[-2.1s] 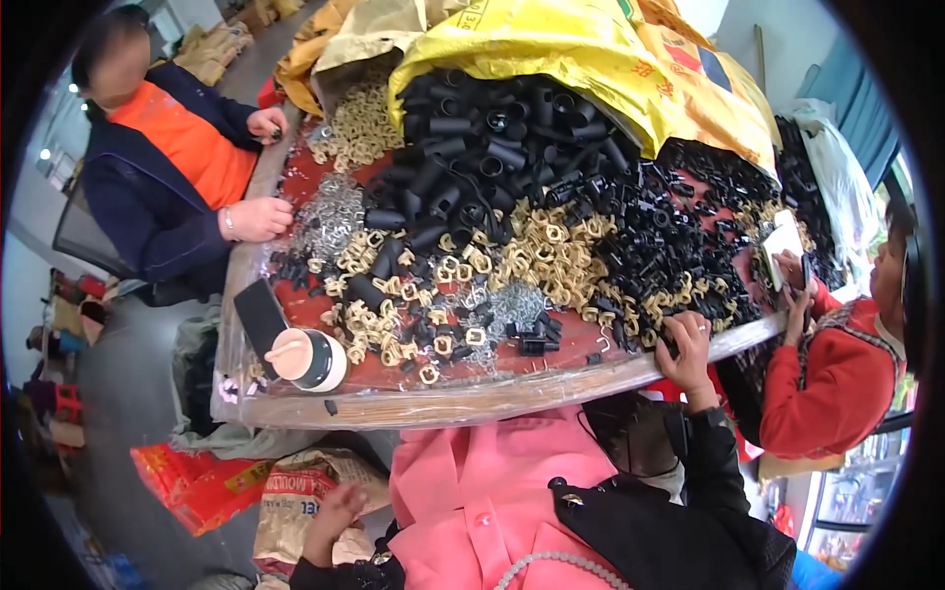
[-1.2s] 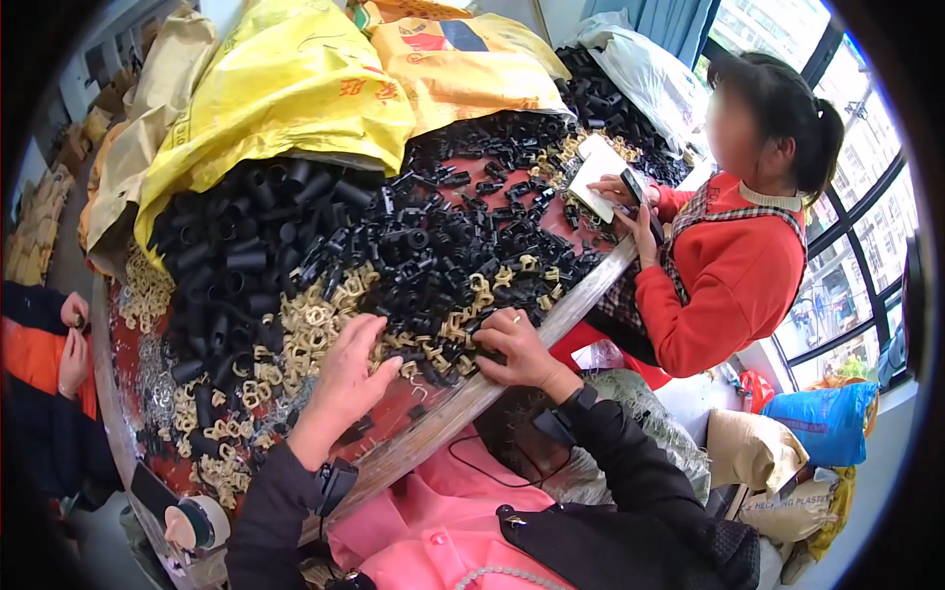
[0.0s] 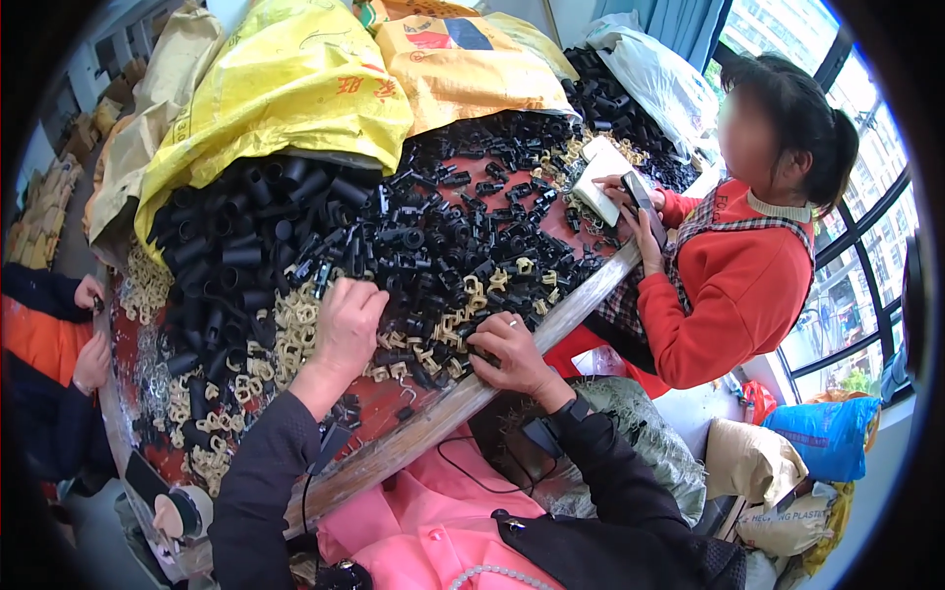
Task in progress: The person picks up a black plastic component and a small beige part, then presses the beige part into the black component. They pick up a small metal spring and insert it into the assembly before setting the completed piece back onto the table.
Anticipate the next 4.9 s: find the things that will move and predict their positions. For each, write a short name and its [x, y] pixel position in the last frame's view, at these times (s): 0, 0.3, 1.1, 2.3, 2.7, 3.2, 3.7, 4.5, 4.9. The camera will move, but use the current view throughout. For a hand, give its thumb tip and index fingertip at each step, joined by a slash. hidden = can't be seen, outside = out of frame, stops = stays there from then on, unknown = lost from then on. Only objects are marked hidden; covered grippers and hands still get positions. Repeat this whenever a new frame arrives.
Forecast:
black plastic stemmed component: hidden [341, 358] [325, 471] [321, 447] [332, 460] [330, 463] [338, 460] [361, 465] [365, 462]
left hand: [369, 310]/[382, 293] [332, 345]/[338, 327] [304, 455]/[324, 438] [313, 462]/[321, 441] [353, 467]/[349, 455] [354, 459]/[351, 456] [354, 462]/[358, 452] [347, 468]/[365, 450] [358, 471]/[377, 452]
right hand: [478, 357]/[476, 342] [484, 350]/[481, 336] [382, 412]/[369, 407] [362, 426]/[358, 418] [351, 451]/[344, 442] [355, 456]/[350, 450] [367, 458]/[372, 454] [374, 469]/[364, 466] [378, 472]/[370, 466]

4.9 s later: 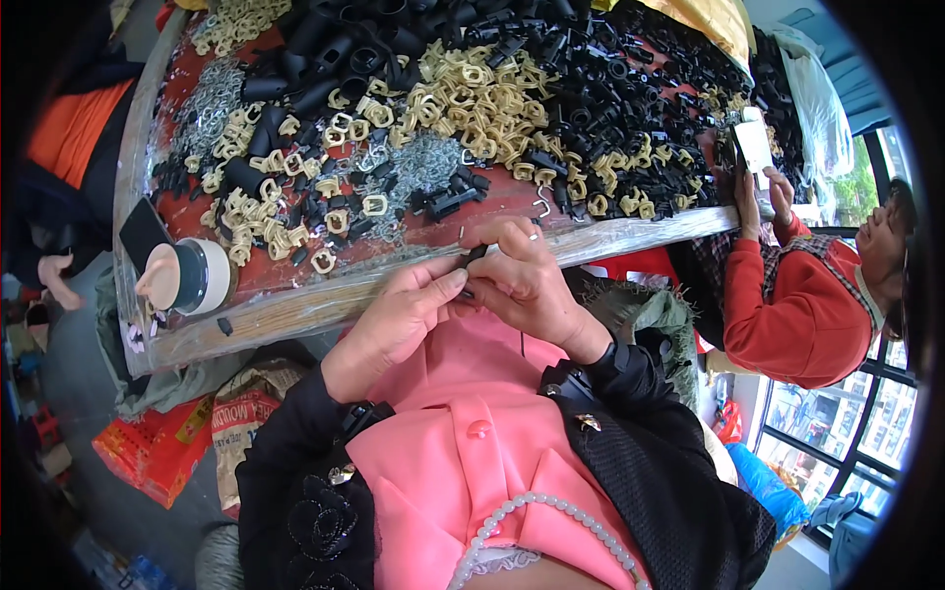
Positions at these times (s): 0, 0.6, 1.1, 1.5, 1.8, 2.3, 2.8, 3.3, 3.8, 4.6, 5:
black plastic stemmed component: [471, 265] [463, 250] [463, 251] [460, 249] [474, 265] [463, 255] [460, 253] [452, 250] [457, 239] [442, 237] [450, 243]
small metal wire spring: hidden hidden hidden hidden hidden hidden hidden hidden [472, 225] [474, 232] [457, 255]
left hand: [462, 272]/[486, 259] [443, 256]/[466, 245] [442, 259]/[465, 247] [440, 260]/[460, 243] [447, 265]/[466, 249] [443, 260]/[462, 250] [436, 261]/[455, 249] [437, 258]/[454, 246] [439, 249]/[455, 230] [421, 246]/[443, 230] [431, 252]/[451, 238]
right hand: [479, 283]/[480, 271] [523, 203]/[528, 194] [513, 216]/[512, 203] [507, 261]/[508, 239] [493, 310]/[478, 277] [521, 225]/[515, 203] [517, 222]/[512, 202] [511, 219]/[518, 205] [470, 224]/[478, 233] [483, 236]/[485, 236] [474, 256]/[473, 247]

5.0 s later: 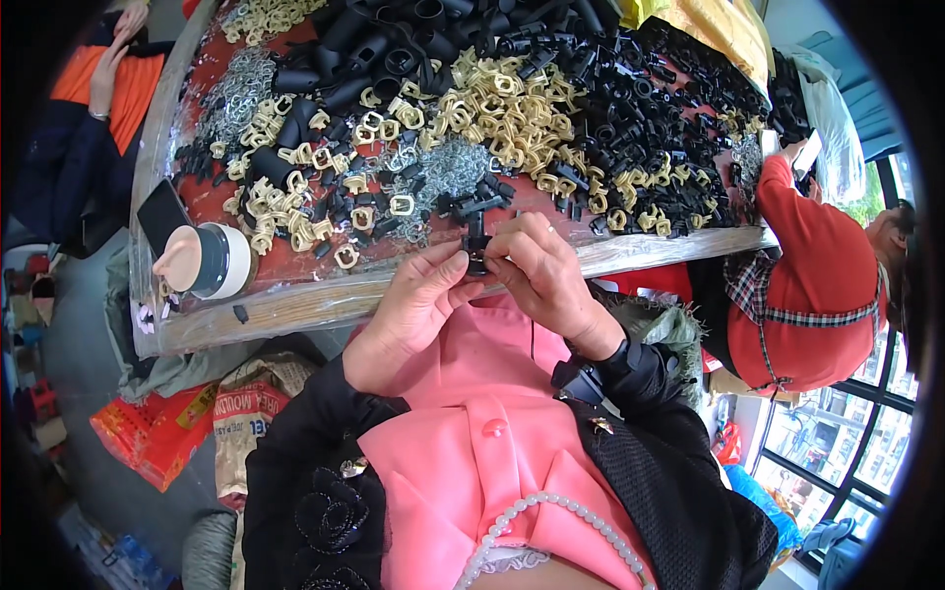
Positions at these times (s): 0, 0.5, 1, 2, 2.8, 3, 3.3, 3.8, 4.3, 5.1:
black plastic stemmed component: [475, 248] [469, 256] [388, 239] [433, 234] [443, 244] [450, 251] [450, 248] [464, 251] [472, 261] [461, 250]
beige plastic ring clip: [402, 205] [402, 205] [419, 215] [455, 236] [456, 249] [454, 256] [452, 263] [463, 256] [473, 265] [461, 257]
left hand: [456, 255]/[476, 243] [457, 265]/[473, 255] [379, 255]/[399, 241] [413, 240]/[436, 226] [424, 251]/[447, 236] [430, 256]/[456, 243] [438, 259]/[460, 249] [444, 253]/[467, 253] [452, 262]/[474, 259] [450, 254]/[469, 249]
right hand: [497, 262]/[498, 253] [482, 274]/[488, 267] [419, 210]/[412, 192] [470, 228]/[466, 225] [466, 236]/[464, 243] [464, 243]/[462, 250] [462, 249]/[469, 232] [472, 248]/[480, 247] [483, 254]/[491, 260] [570, 216]/[576, 204]

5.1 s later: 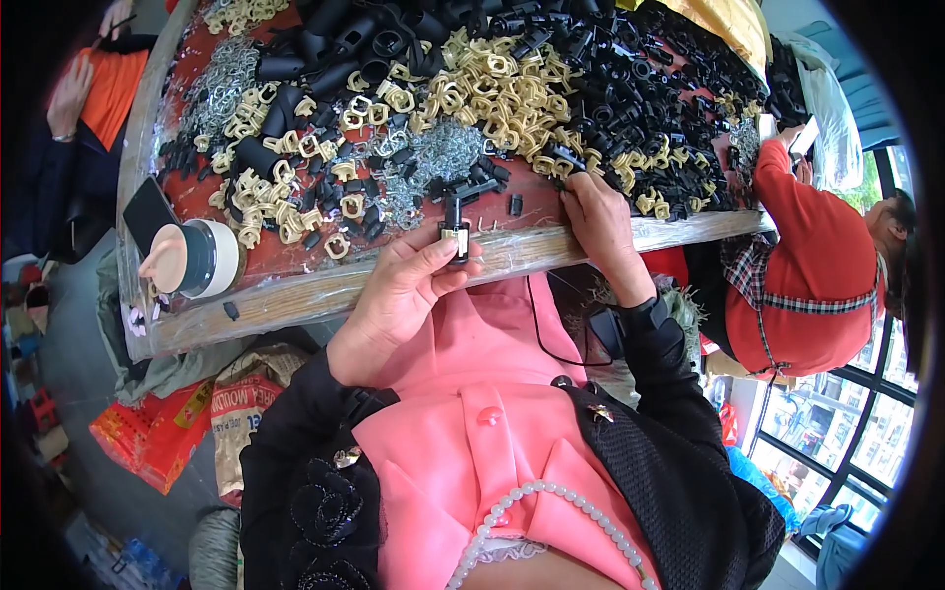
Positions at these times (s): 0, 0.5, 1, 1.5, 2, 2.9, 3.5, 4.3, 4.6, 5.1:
black plastic stemmed component: [455, 235] [452, 229] [448, 229] [443, 230] [460, 225] [467, 233] [462, 234] [473, 238] [444, 225] [429, 220]
beige plastic ring clip: [455, 242] [454, 240] [450, 240] [446, 241] [469, 238] [468, 234] [468, 231] [465, 241] [443, 236] [428, 232]
small black plastic cap: [515, 205] [515, 205] [516, 187] [504, 194] [474, 237] [461, 239] [453, 240] [475, 248] hidden hidden
right hand: [566, 197]/[573, 185] [566, 203]/[566, 192] [534, 199]/[531, 183] [519, 192]/[516, 196] [482, 246]/[482, 251] [464, 266]/[464, 229] [470, 248]/[472, 217] [479, 260]/[480, 232] [522, 167]/[525, 147] [561, 12]/[575, 2]

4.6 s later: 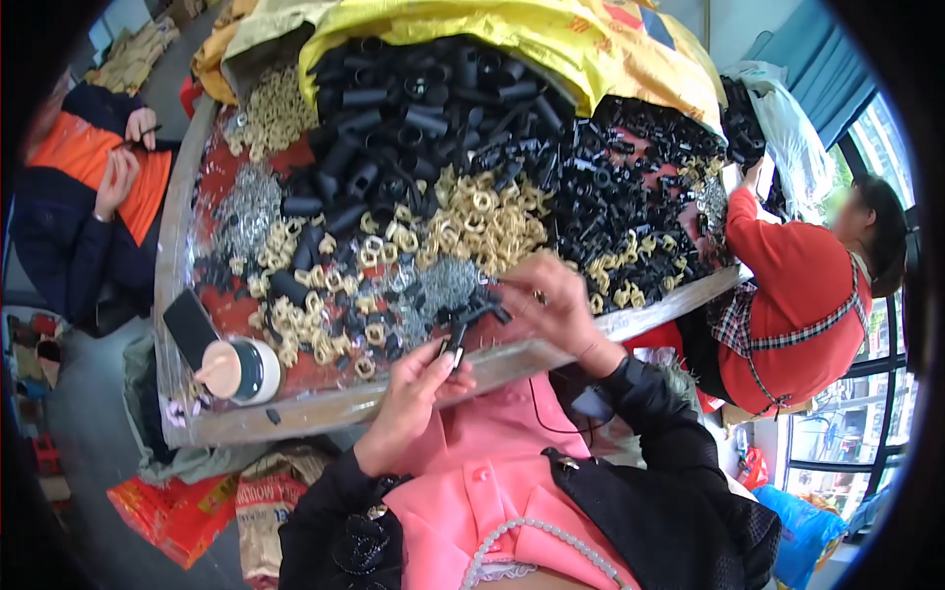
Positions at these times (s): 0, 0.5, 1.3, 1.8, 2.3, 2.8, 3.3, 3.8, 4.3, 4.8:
black plastic stemmed component: [453, 347] [441, 342] [423, 348] [422, 349] [449, 367] [445, 373] [453, 383] [455, 373] [460, 379] [459, 363]
beige plastic ring clip: [453, 355] [441, 352] [423, 355] [419, 357] [440, 365] [445, 368] [453, 377] [456, 369] [461, 374] hidden
black plastic tube sleeve: hidden [540, 124] [541, 129] [500, 306] [500, 366] [490, 369] [493, 381] [491, 377] [494, 395] [488, 383]
left hand: [447, 360]/[461, 347] [435, 357]/[435, 335] [417, 361]/[426, 344] [413, 363]/[417, 336] [443, 372]/[447, 348] [448, 377]/[448, 360] [457, 388]/[457, 373] [471, 388]/[455, 345] [472, 395]/[438, 328] [466, 384]/[439, 330]
right hand: [510, 294]/[511, 278] [533, 130]/[543, 116] [525, 148]/[535, 119] [512, 306]/[496, 285] [496, 386]/[482, 351] [487, 391]/[475, 353] [485, 404]/[476, 367] [478, 401]/[475, 363] [506, 437]/[458, 347] [522, 392]/[453, 334]

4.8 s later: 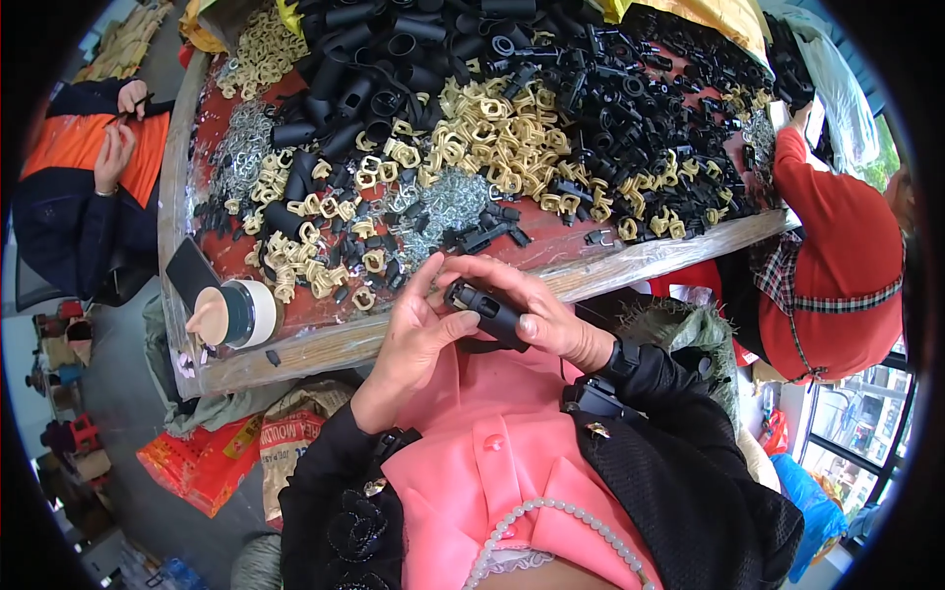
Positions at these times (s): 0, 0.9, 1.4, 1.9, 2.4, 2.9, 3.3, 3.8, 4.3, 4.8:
black plastic tube sleeve: [496, 317] [539, 319] [695, 363] hidden hidden hidden hidden hidden hidden hidden
black plastic stemmed component: [486, 236] [486, 236] [486, 236] [500, 222] [438, 250] [464, 268] [459, 259] [477, 287] [492, 285] [496, 293]
small metal wire spring: hidden hidden hidden hidden hidden [501, 263] [497, 266] [500, 282] hidden hidden
left hand: [472, 318]/[445, 256] [501, 305]/[494, 266] [509, 286]/[500, 247] [486, 237]/[489, 215] [423, 235]/[437, 222] [501, 275]/[497, 264] [494, 262]/[494, 263] [473, 269]/[494, 256] [479, 269]/[499, 264] [497, 299]/[515, 278]
right hand: [527, 333]/[455, 259] [557, 300]/[510, 289] [686, 364]/[696, 343] [532, 249]/[522, 236] [508, 229]/[512, 220] [504, 258]/[496, 243] [507, 274]/[503, 260] [509, 286]/[505, 272] [513, 293]/[505, 284] [512, 305]/[507, 295]

